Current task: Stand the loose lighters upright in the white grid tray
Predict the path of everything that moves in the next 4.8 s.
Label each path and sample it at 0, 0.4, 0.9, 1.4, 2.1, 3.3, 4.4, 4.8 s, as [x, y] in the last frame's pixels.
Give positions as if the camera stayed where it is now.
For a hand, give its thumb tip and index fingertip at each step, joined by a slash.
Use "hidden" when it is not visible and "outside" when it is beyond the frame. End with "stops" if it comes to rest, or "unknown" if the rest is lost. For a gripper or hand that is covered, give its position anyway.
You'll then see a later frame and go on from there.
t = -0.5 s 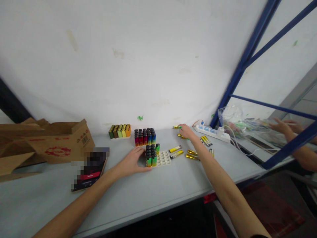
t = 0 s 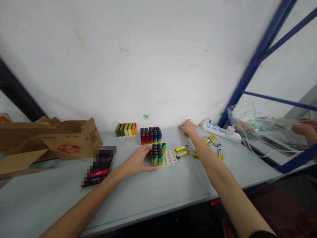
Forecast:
green and yellow lighter: [186, 135] [186, 135] [186, 135] [184, 141] [177, 134] [175, 135] [170, 145] [166, 148]
green and yellow lighter: [182, 126] [184, 131] [177, 144] stops
right hand: [180, 126]/[188, 122] [182, 131]/[187, 130] [189, 136]/[183, 131] [180, 146]/[184, 139] [175, 134]/[176, 122] [175, 131]/[172, 135] [169, 143]/[168, 142] [167, 149]/[167, 145]

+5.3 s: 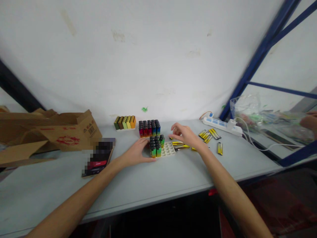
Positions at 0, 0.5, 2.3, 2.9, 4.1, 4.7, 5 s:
green and yellow lighter: [173, 137] [174, 134] [180, 127] [165, 141] [163, 144] stops
green and yellow lighter: [186, 137] [186, 137] [186, 137] [186, 137] [189, 137] [187, 127] [182, 126]
right hand: [170, 137]/[171, 133] [178, 135]/[174, 132] [176, 123]/[176, 127] [167, 142]/[168, 138] [189, 131]/[195, 134] [184, 123]/[186, 123] [178, 123]/[180, 131]

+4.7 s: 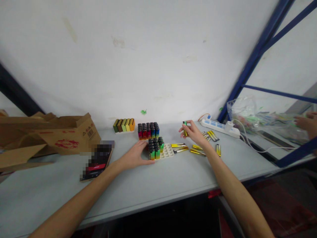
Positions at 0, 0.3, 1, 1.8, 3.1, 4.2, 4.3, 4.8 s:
green and yellow lighter: [185, 129] [180, 129] [175, 131] [162, 145] [160, 148] stops
yellow and silver lighter: hidden hidden hidden hidden hidden [192, 132] [183, 128] [177, 136]
yellow and silver lighter: [198, 147] [198, 147] [198, 147] [198, 147] hidden [186, 148] [186, 148] hidden
yellow and silver lighter: [197, 152] [197, 152] hidden hidden hidden [177, 163] stops
yellow and silver lighter: hidden hidden hidden [200, 135] hidden [183, 136] stops
yellow and silver lighter: [213, 136] [213, 136] [213, 136] [213, 136] hidden [192, 146] stops
yellow and silver lighter: [206, 140] [206, 140] [206, 140] [206, 140] hidden [187, 138] stops
yellow and silver lighter: [204, 137] [204, 137] [204, 137] [204, 137] hidden hidden hidden [191, 137]
right hand: [182, 125]/[184, 125] [177, 125]/[179, 133] [173, 129]/[172, 130] [161, 150]/[164, 143] unknown

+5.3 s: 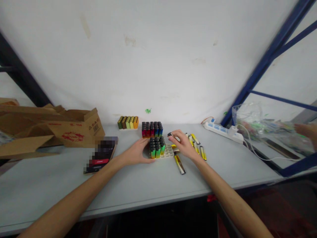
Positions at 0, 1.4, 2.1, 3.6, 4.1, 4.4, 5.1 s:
yellow and silver lighter: [173, 136] [164, 151] stops
yellow and silver lighter: hidden hidden [190, 150] [195, 128] [192, 132] [184, 132] [168, 143]
right hand: [171, 138]/[170, 138] [166, 149]/[171, 148] [183, 145]/[189, 146] [192, 125]/[192, 132] [188, 129]/[192, 137] [182, 133]/[180, 132] [169, 142]/[167, 142]

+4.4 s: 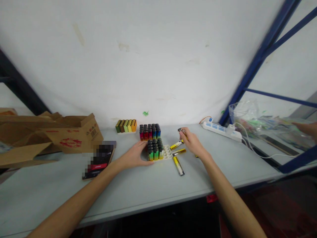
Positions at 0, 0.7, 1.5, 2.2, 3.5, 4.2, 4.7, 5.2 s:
yellow and silver lighter: [181, 133] [166, 144] [165, 146] [163, 143] stops
yellow and silver lighter: [179, 152] hidden hidden [177, 153] [184, 135] [174, 140] [165, 146] [164, 147]
right hand: [179, 134]/[178, 133] [167, 144]/[165, 144] [167, 144]/[165, 141] [178, 155]/[176, 151] [179, 133]/[186, 141] [171, 140]/[169, 140] [168, 146]/[167, 144] [166, 148]/[165, 147]

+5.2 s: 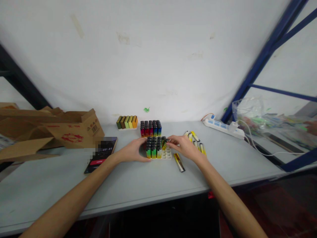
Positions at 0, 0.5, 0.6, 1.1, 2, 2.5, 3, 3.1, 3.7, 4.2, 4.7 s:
yellow and silver lighter: [179, 162] [179, 162] [179, 162] [181, 138] [180, 133] [179, 136] [173, 136] [170, 138] [165, 144] stops
right hand: [167, 145]/[166, 143] [174, 156]/[180, 155] [176, 163]/[184, 160] [180, 140]/[180, 141] [174, 131]/[182, 138] [175, 135]/[181, 142] [171, 136]/[170, 137] [169, 138]/[169, 138] [167, 143]/[168, 140] [167, 144]/[166, 136] [187, 138]/[189, 135]

